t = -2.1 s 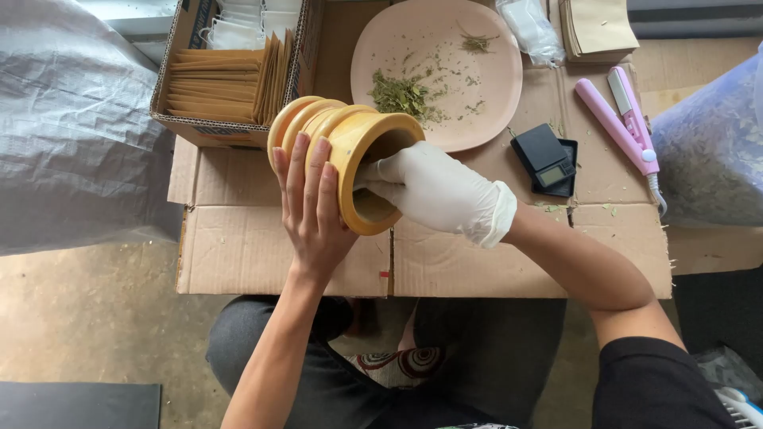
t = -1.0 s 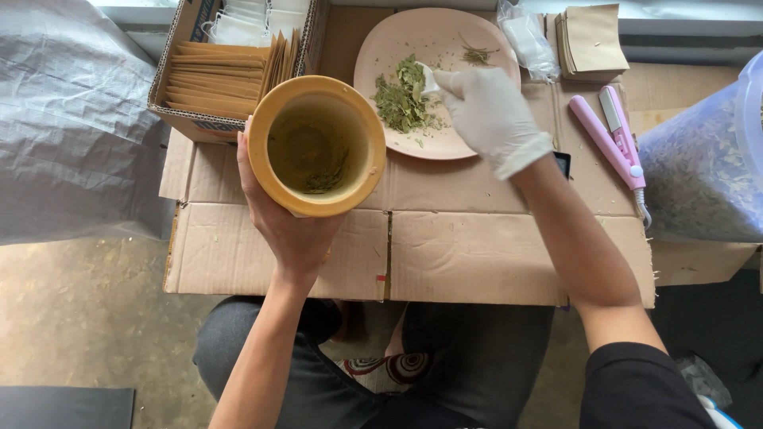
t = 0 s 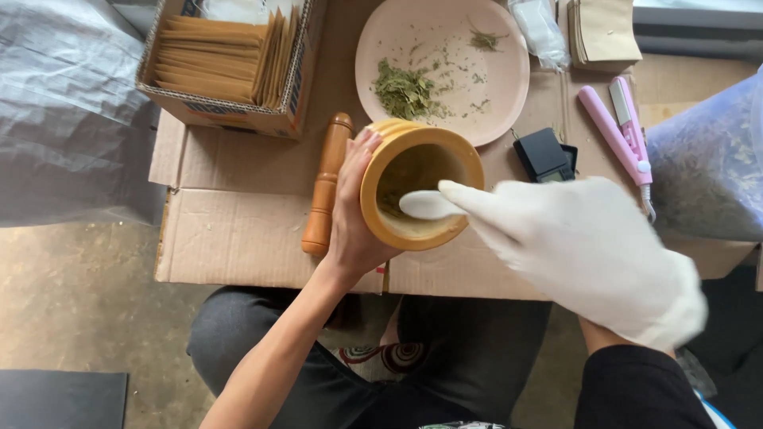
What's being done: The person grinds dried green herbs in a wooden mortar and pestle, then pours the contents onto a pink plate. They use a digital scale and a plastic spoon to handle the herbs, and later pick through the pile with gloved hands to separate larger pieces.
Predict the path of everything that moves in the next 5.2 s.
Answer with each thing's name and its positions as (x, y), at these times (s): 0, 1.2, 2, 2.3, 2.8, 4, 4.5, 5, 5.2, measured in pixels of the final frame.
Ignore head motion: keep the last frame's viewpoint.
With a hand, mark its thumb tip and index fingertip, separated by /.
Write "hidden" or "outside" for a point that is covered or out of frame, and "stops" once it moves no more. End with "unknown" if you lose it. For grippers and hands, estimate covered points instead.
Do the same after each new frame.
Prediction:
wooden mortar: (417, 182) (447, 204) (450, 207) (450, 207) (434, 193) (425, 47) (437, 60) (383, 146) (293, 130)
white plastic spoon: (441, 206) hidden hidden hidden (459, 224) (523, 71) (564, 71) (395, 171) (424, 146)
left hand: (433, 218)/(374, 147) (433, 217)/(435, 197) (440, 227)/(446, 208) (439, 226)/(445, 209) (448, 212)/(396, 169) (456, 72)/(508, 72) (462, 107)/(423, 12) (413, 221)/(330, 124) (333, 198)/(230, 114)
right hand: (491, 221)/(448, 183) (482, 239)/(480, 253) (453, 239)/(449, 229) (451, 237)/(446, 220) (480, 243)/(467, 215) (534, 100)/(527, 77) (565, 101)/(577, 72) (447, 154)/(432, 153) (561, 69)/(542, 100)

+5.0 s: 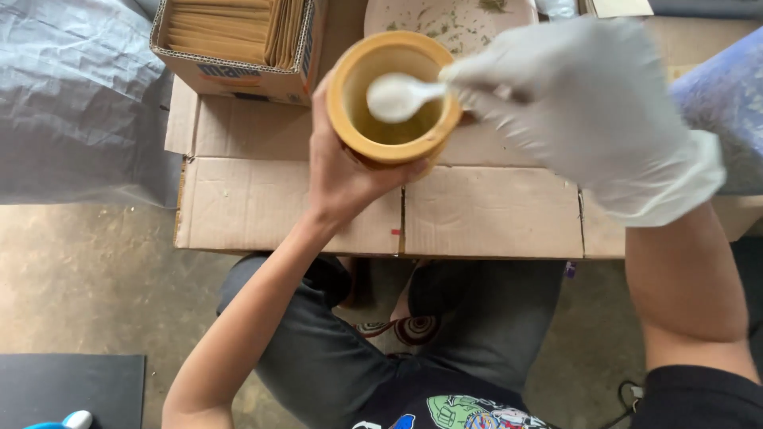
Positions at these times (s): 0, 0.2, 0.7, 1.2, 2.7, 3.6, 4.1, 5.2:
wooden mortar: (392, 100) (302, 84) (261, 121) (267, 117) stops
white plastic spoon: (411, 94) (435, 84) (469, 69) (473, 177) stops
pink plate: (451, 18) (451, 18) (451, 18) (451, 18) (454, 80) (451, 128) stops
black digital scale: (562, 120) (562, 120) (562, 120) (562, 120) (562, 120) (567, 131) (581, 131) (579, 127)
left hand: (426, 162)/(343, 65) (346, 142)/(247, 50) (294, 164)/(212, 76) (384, 211)/(389, 192) (396, 170)/(381, 117) (424, 202)/(425, 153) (406, 190)/(409, 138) (439, 191)/(401, 134)
right hand: (460, 86)/(445, 87) (569, 2)/(550, 36) (469, 100)/(476, 107) (577, 24)/outside (484, 160)/(481, 154) (556, 148)/(550, 116) (572, 137)/(593, 108) (567, 132)/(595, 108)

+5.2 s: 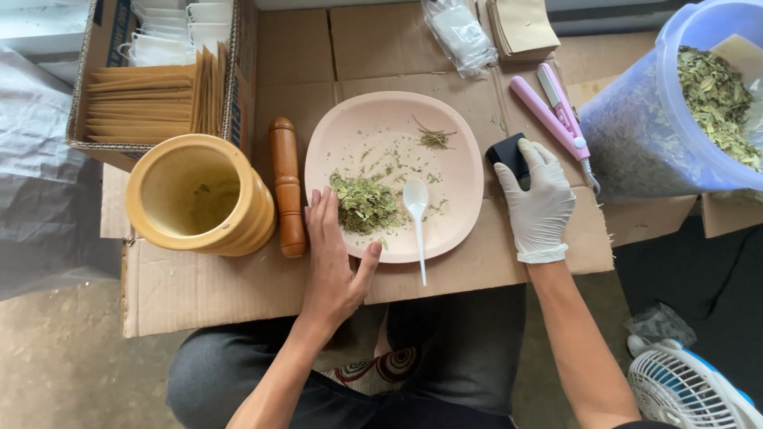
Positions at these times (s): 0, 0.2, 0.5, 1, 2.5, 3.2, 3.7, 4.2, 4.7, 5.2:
right hand: (500, 162)/(521, 138) (502, 162)/(523, 137) (503, 170)/(525, 139) (500, 174)/(512, 144) (500, 187)/(521, 152) (508, 180)/(530, 152) (504, 182)/(531, 156) stops

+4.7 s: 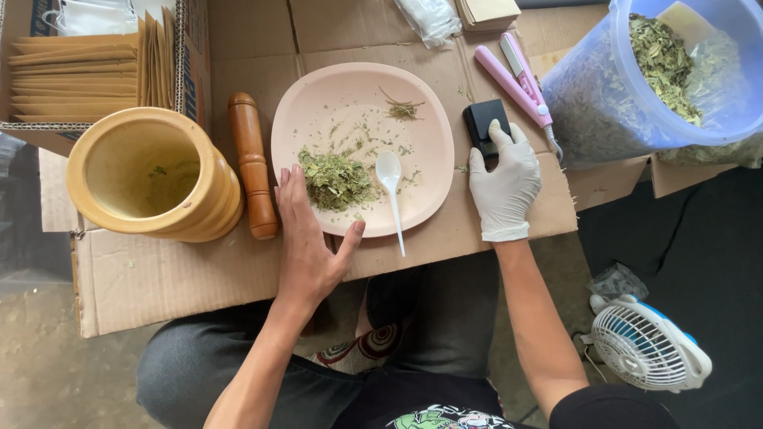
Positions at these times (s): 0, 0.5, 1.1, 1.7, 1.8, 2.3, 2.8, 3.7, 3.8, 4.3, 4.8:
black digital scale: (488, 126) (487, 126) (488, 129) (489, 128) (488, 128) (499, 126) (473, 144) (478, 133) stops
clear plastic pack of tea bags: (429, 19) (429, 19) (429, 19) (429, 19) (429, 19) (429, 19) (429, 19) (429, 19) (429, 19) (425, 8) outside
left hand: (365, 225)/(302, 170) (365, 225)/(302, 171) (365, 227)/(302, 170) (366, 227)/(303, 170) (365, 226)/(302, 170) (365, 228)/(301, 171) (367, 227)/(303, 171) (401, 161)/(393, 119) (411, 104)/(412, 86) (426, 11)/outside (423, 20)/outside
right hand: (476, 153)/(492, 123) (475, 153)/(493, 123) (477, 153)/(495, 124) (476, 151)/(497, 121) (478, 150)/(498, 120) (485, 151)/(509, 125) (458, 170)/(484, 137) (465, 130)/(486, 86) (471, 84)/(466, 73) (449, 41)/(446, 27) (441, 18)/outside

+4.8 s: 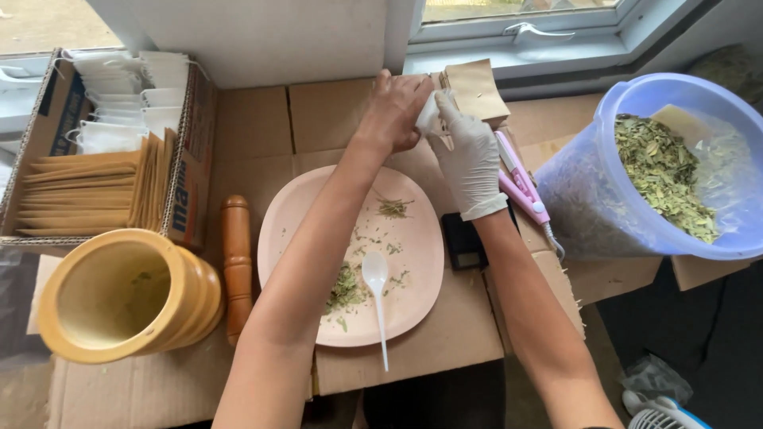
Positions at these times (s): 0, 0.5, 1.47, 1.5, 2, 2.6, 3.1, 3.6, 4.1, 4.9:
clear plastic pack of tea bags: (427, 110) (346, 210) (330, 257) (329, 258) (325, 257) (329, 257) (334, 254) (331, 251) (327, 240) (325, 221)
white empty tea bag: hidden hidden hidden hidden hidden hidden hidden hidden (367, 239) (384, 191)
left hand: (413, 127)/(425, 96) (352, 242)/(340, 187) (351, 285)/(325, 184) (351, 285)/(324, 183) (349, 275)/(298, 175) (353, 272)/(299, 174) (350, 273)/(300, 179) (348, 269)/(294, 177) (348, 268)/(291, 179) (344, 241)/(302, 185)
right hand: (426, 131)/(440, 91) (374, 206)/(347, 199) (341, 242)/(320, 227) (341, 243)/(320, 228) (340, 238)/(315, 226) (332, 245)/(313, 227) (342, 240)/(315, 221) (354, 230)/(328, 221) (386, 215)/(384, 219) (409, 181)/(407, 190)

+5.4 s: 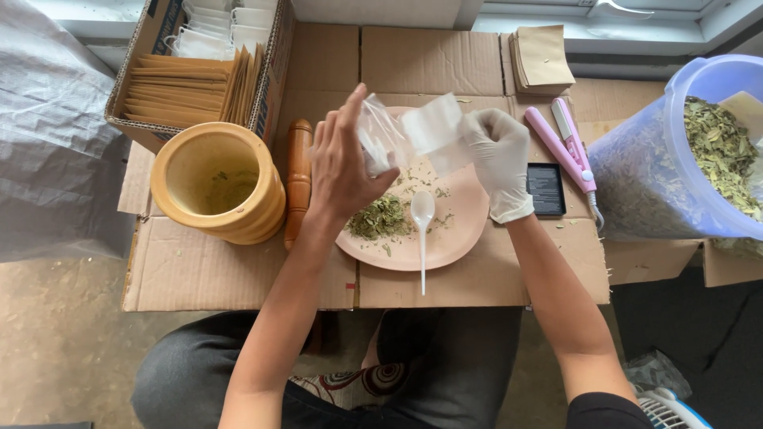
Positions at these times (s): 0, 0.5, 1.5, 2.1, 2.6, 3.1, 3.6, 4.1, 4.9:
clear plastic pack of tea bags: (379, 136) (388, 120) (478, 70) stops
white empty tea bag: (451, 150) (482, 124) (538, 69) (533, 70) (502, 83) (394, 146) (377, 148) (370, 144) (372, 151)
white empty tea bag: (432, 124) (465, 98) (511, 67) (482, 66) (484, 70) stops
left hand: (385, 159)/(357, 91) (406, 139)/(372, 83) (519, 44)/(532, 36) (476, 62)/(464, 64) (499, 66)/(490, 42) (385, 161)/(378, 150) (384, 158)/(371, 152) (386, 164)/(376, 156) (387, 165)/(392, 168)
right hand: (462, 115)/(464, 122) (503, 90)/(499, 102) (553, 49)/(548, 63) (552, 40)/(553, 49) (516, 49)/(515, 56) (410, 136)/(411, 118) (373, 175)/(374, 165) (376, 171)/(383, 152) (393, 158)/(398, 144)

